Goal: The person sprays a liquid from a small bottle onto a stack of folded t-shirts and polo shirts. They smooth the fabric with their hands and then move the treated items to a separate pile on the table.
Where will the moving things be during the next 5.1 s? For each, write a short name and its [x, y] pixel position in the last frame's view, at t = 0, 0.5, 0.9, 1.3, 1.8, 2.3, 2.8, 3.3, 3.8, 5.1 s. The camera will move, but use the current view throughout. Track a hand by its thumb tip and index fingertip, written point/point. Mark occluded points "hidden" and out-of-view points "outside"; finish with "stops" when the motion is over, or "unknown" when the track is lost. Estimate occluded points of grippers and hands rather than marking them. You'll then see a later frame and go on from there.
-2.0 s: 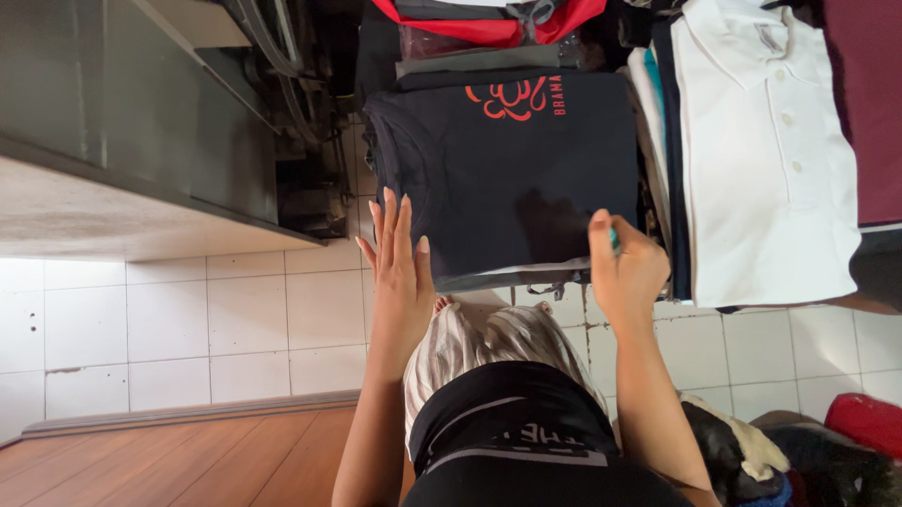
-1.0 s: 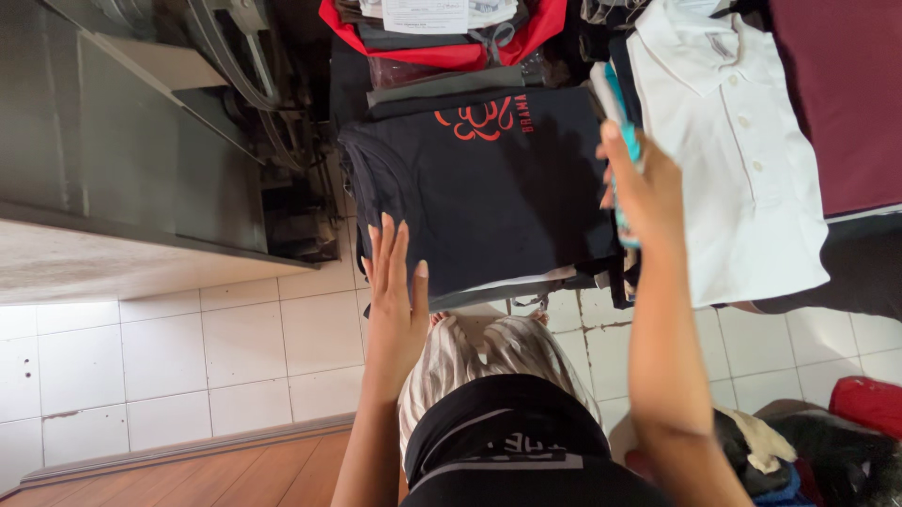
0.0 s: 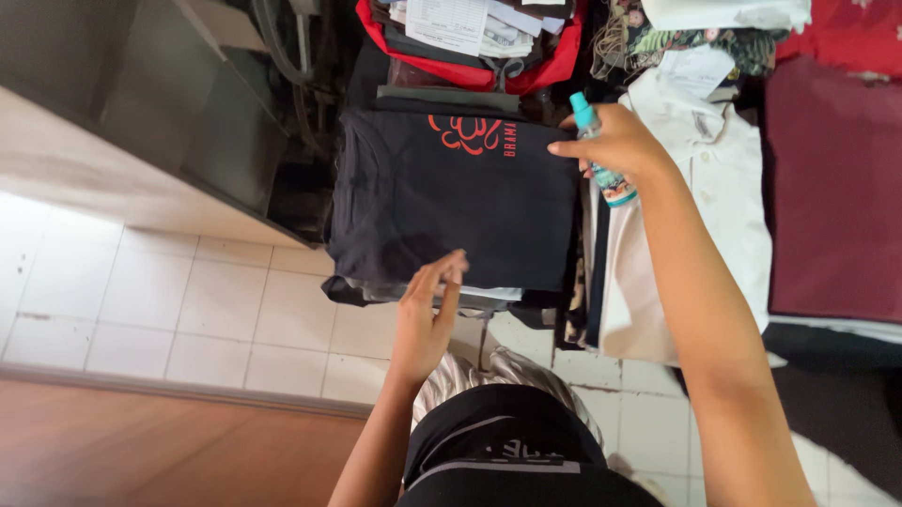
small teal spray bottle: [600, 152] [562, 189] [578, 253] [552, 311] [587, 325] [839, 216] [733, 328] [764, 357] [766, 350] [715, 232]
dark t-shirt with red logo: [458, 200] [423, 220] [435, 258] [422, 293] [454, 298] [765, 161] [664, 178] [688, 211] [681, 228] [678, 219]
left hand: [458, 277]/[461, 258] [486, 312]/[489, 292] [456, 335]/[437, 317] [411, 374]/[391, 354] [397, 352]/[379, 320] [628, 116]/[609, 54] [583, 225]/[565, 205] [598, 255]/[572, 230] [609, 282]/[577, 238] [642, 152]/[614, 107]
right hand: [552, 147]/[565, 130] [522, 158]/[535, 139] [541, 221]/[547, 210] [517, 294]/[514, 267] [556, 294]/[541, 279] [864, 152]/[852, 143] [716, 283]/[718, 272] [749, 315]/[749, 311] [734, 334]/[746, 327] [701, 214]/[714, 197]

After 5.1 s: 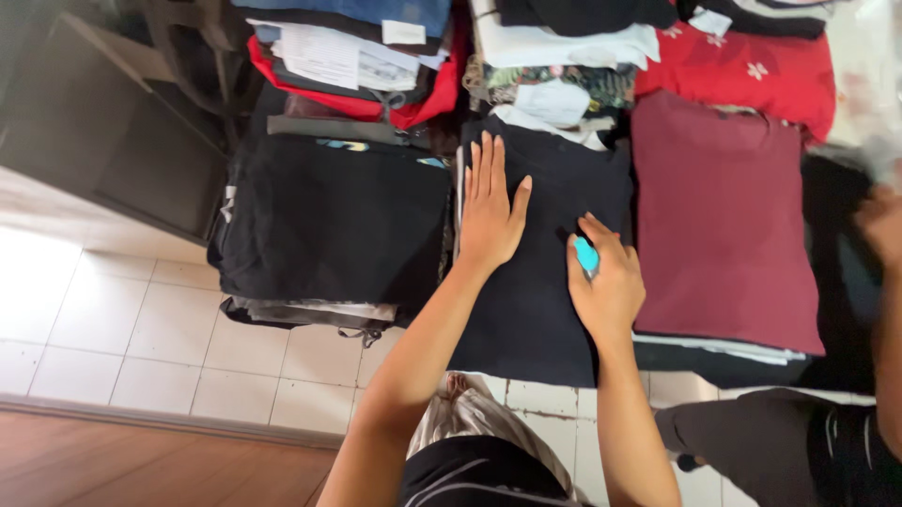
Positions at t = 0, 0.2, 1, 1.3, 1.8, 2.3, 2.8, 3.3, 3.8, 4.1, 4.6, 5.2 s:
small teal spray bottle: [586, 255] [589, 254] [549, 334] [478, 346] [361, 283] [364, 255] [389, 174] [439, 186] [455, 232] [369, 255] [409, 268] [467, 284]
left hand: [526, 180]/[499, 139] [526, 176]/[493, 138] [480, 279]/[464, 239] [405, 303]/[388, 264] [294, 258]/[272, 214] [294, 238]/[274, 193] [291, 247]/[270, 203] [280, 255]/[256, 213] [289, 260]/[271, 214] [281, 262]/[263, 217] [288, 266]/[271, 221] [312, 275]/[302, 228]
right hand: [573, 238]/[582, 221] [572, 238]/[583, 224] [537, 304]/[546, 284] [495, 295]/[452, 304] [396, 221]/[351, 263] [400, 191]/[365, 244] [357, 155]/[391, 181] [413, 163]/[447, 192] [433, 201]/[454, 236] [351, 230]/[374, 256] [392, 241]/[410, 265] [456, 256]/[468, 282]

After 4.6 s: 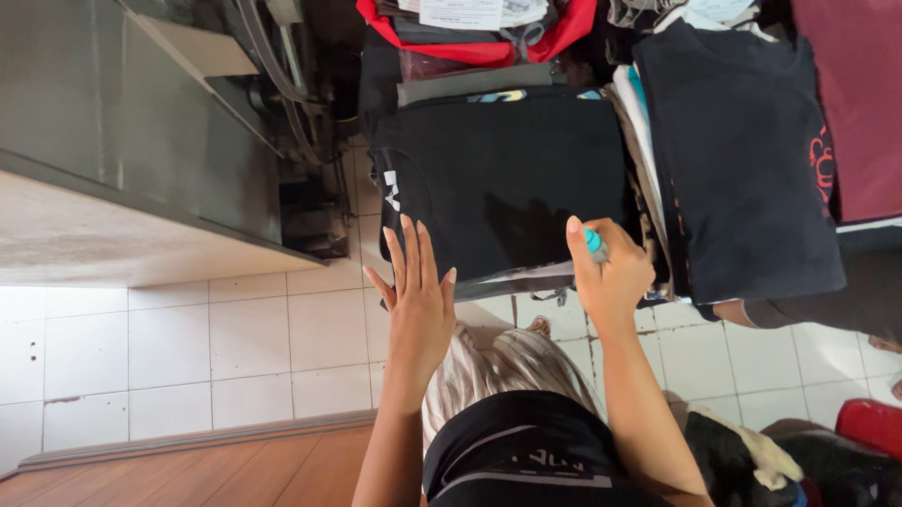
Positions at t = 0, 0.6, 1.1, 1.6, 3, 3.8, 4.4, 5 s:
small teal spray bottle: [595, 245] [662, 250] [647, 280] [625, 255] [545, 177] outside [834, 244] [839, 277]
plain black t-shirt: [500, 190] [500, 190] [500, 190] [500, 190] [478, 239] [823, 82] [732, 156] [745, 183]
left hand: [449, 271]/[418, 227] [478, 275]/[453, 227] [486, 273]/[468, 229] [531, 295]/[543, 282] [535, 342]/[482, 290] [808, 47]/outside [691, 218]/[657, 200] [711, 258]/[660, 236]
right hand: [575, 222]/[584, 242] [652, 223]/[653, 246] [641, 243]/[633, 245] [605, 238]/[627, 232] [529, 207]/[544, 173] outside [812, 222]/[806, 198] [804, 263]/[812, 245]

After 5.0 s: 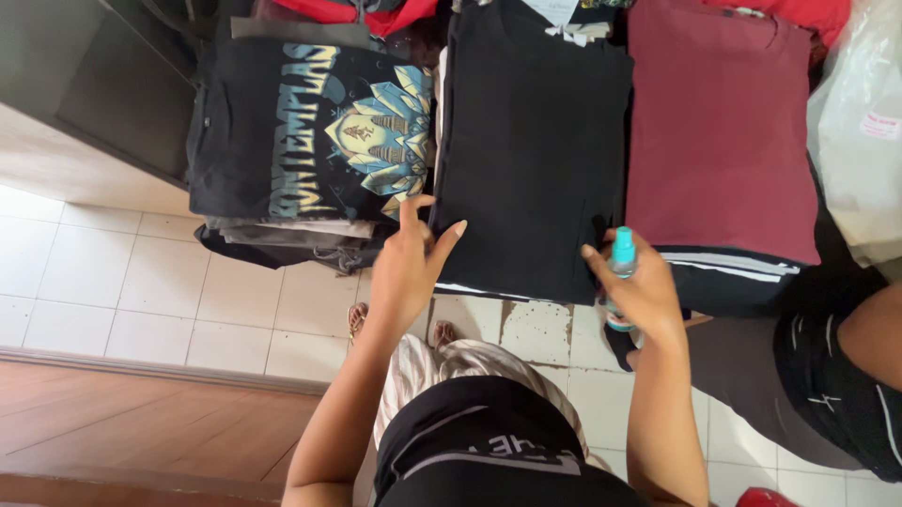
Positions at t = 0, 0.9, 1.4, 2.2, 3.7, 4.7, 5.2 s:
small teal spray bottle: [620, 270] [566, 246] [352, 214] [358, 105] [433, 157] [414, 190] [411, 220]
plain black t-shirt: [530, 158] [513, 138] stops
left hand: [459, 218]/[425, 192] [472, 227]/[444, 174] [295, 221]/[257, 189] [222, 185]/[203, 149] unknown
right hand: [588, 251]/[606, 236] [520, 248]/[561, 205] [349, 176]/[338, 190] [324, 84]/[361, 110] [413, 126]/[438, 157] [394, 168]/[411, 190] [400, 229]/[409, 187]

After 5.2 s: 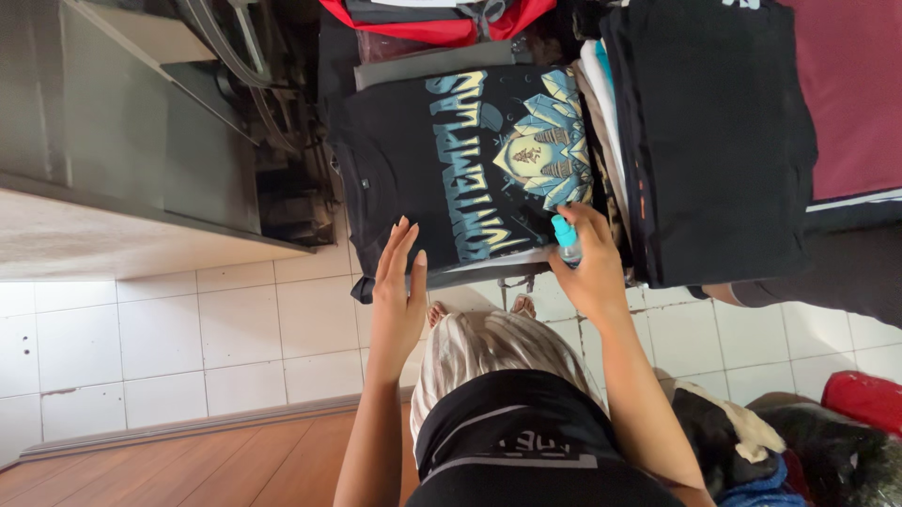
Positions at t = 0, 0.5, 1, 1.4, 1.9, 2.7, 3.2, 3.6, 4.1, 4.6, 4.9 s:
small teal spray bottle: [568, 241] [582, 228] [602, 204] [602, 199] [612, 219] [584, 201] [578, 205] [584, 196] [598, 216] [614, 240] [629, 247]
black t-shirt with blue and yellow graphic: [469, 169] [469, 169] [467, 171] [465, 172] [466, 174] [446, 153] [443, 152] [445, 147] [448, 149] [461, 149] [465, 148]
left hand: [421, 257]/[415, 229] [438, 278]/[446, 269] [523, 302]/[530, 287] [515, 285]/[503, 256] [565, 243]/[551, 200] [429, 154]/[423, 133] [426, 155]/[424, 132] [429, 158]/[429, 135] [449, 168]/[447, 142] [477, 176]/[475, 151] [481, 177]/[479, 152]
right hand: [553, 251]/[562, 208] [571, 222]/[583, 204] [577, 211]/[582, 189] [571, 208]/[577, 190] [580, 215]/[591, 202] [565, 183]/[572, 217] [562, 181]/[563, 209] [570, 172]/[581, 202] [587, 188]/[583, 223] [608, 215]/[605, 247] [626, 222]/[609, 245]

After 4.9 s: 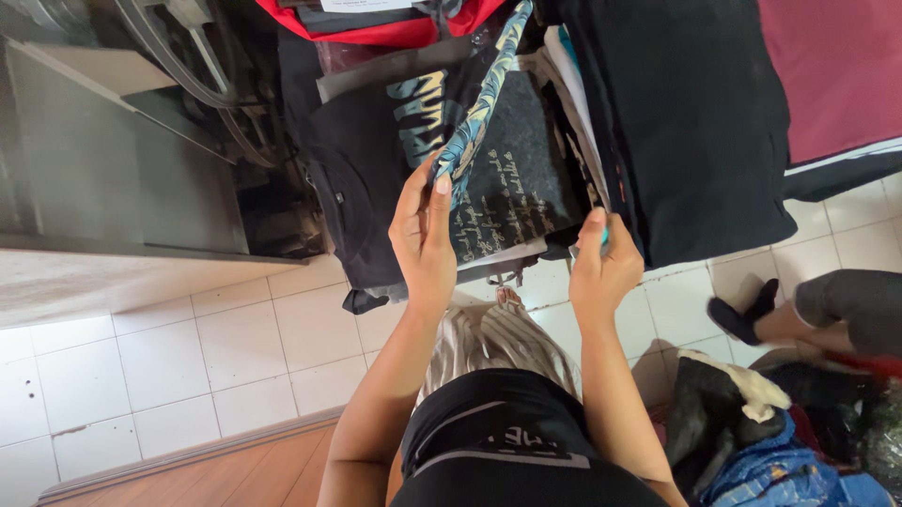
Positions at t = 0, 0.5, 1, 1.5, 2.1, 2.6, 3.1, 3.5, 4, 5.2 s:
small teal spray bottle: [603, 237] [577, 228] [571, 232] [598, 247] [553, 171] [531, 53] [457, 39] stops
black t-shirt with blue and yellow graphic: [423, 155] [425, 152] [420, 155] [425, 172] [424, 180] [424, 180] [424, 180] [424, 180] [431, 180] [419, 220]
left hand: [442, 184]/[439, 157] [437, 187]/[434, 159] [442, 197]/[442, 170] [521, 228]/[521, 190] [425, 237]/[396, 200] [432, 235]/[388, 203] [430, 236]/[387, 205] [418, 252]/[385, 219] [474, 314]/[482, 294] [435, 292]/[408, 264]
right hand: [597, 211]/[585, 235] [572, 202]/[560, 229] [589, 202]/[562, 227] [585, 216]/[572, 233] [534, 147]/[538, 173] [516, 26]/[526, 7] [500, 171]/[501, 143] [524, 237]/[549, 204] [532, 212]/[570, 187] [540, 140]/[519, 151]

